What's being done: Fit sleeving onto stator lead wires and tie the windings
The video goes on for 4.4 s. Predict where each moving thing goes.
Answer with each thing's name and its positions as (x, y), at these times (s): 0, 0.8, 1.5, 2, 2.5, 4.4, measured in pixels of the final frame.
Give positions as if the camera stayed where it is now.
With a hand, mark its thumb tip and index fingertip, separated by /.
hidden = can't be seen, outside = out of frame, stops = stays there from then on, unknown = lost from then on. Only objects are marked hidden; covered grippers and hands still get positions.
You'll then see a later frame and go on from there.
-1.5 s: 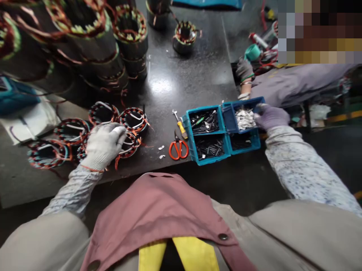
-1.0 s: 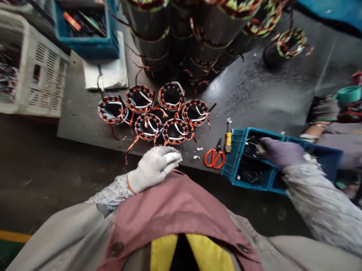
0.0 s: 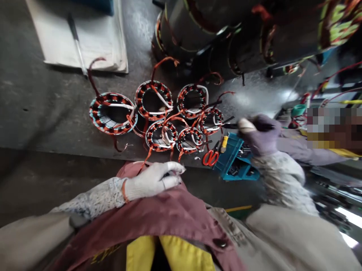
green and black marker pen: (233, 126) (215, 110) (214, 148) (233, 143) (188, 138) (202, 165)
left hand: (177, 180)/(182, 172) (164, 171)/(171, 164) (140, 163)/(145, 157) (129, 164)/(136, 160) (112, 165)/(121, 161) (185, 213)/(184, 165)
right hand: (238, 124)/(245, 130) (212, 105)/(217, 109) (194, 146)/(202, 150) (192, 140)/(197, 144) (162, 144)/(171, 147) (193, 189)/(200, 184)

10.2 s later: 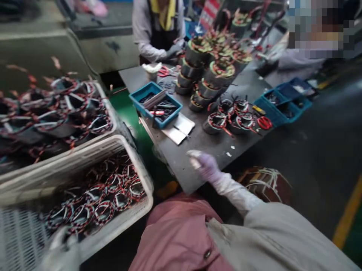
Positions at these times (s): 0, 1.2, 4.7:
copper-wound stator with white sleeving: (215, 123) (213, 167) hidden
copper-wound stator with white sleeving: (244, 123) (252, 134) hidden
left hand: (100, 213)/(102, 199) (186, 173)/(192, 167) (13, 261)/outside
right hand: (192, 163)/(186, 159) (251, 132)/(236, 127) (61, 209)/(72, 200)

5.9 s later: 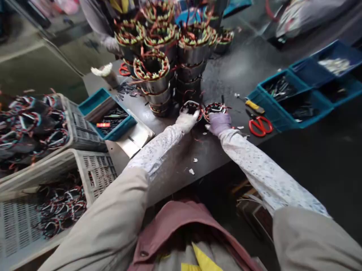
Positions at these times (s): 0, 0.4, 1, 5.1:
copper-wound stator with white sleeving: (191, 111) (172, 153) (140, 194) hidden
copper-wound stator with white sleeving: (215, 113) (217, 123) (179, 158) hidden
left hand: (196, 120)/(199, 113) (183, 156)/(176, 151) (116, 206)/(133, 187) (198, 173)/(185, 157)
right hand: (205, 127)/(210, 119) (209, 137)/(213, 129) (183, 158)/(176, 138) (243, 162)/(248, 152)

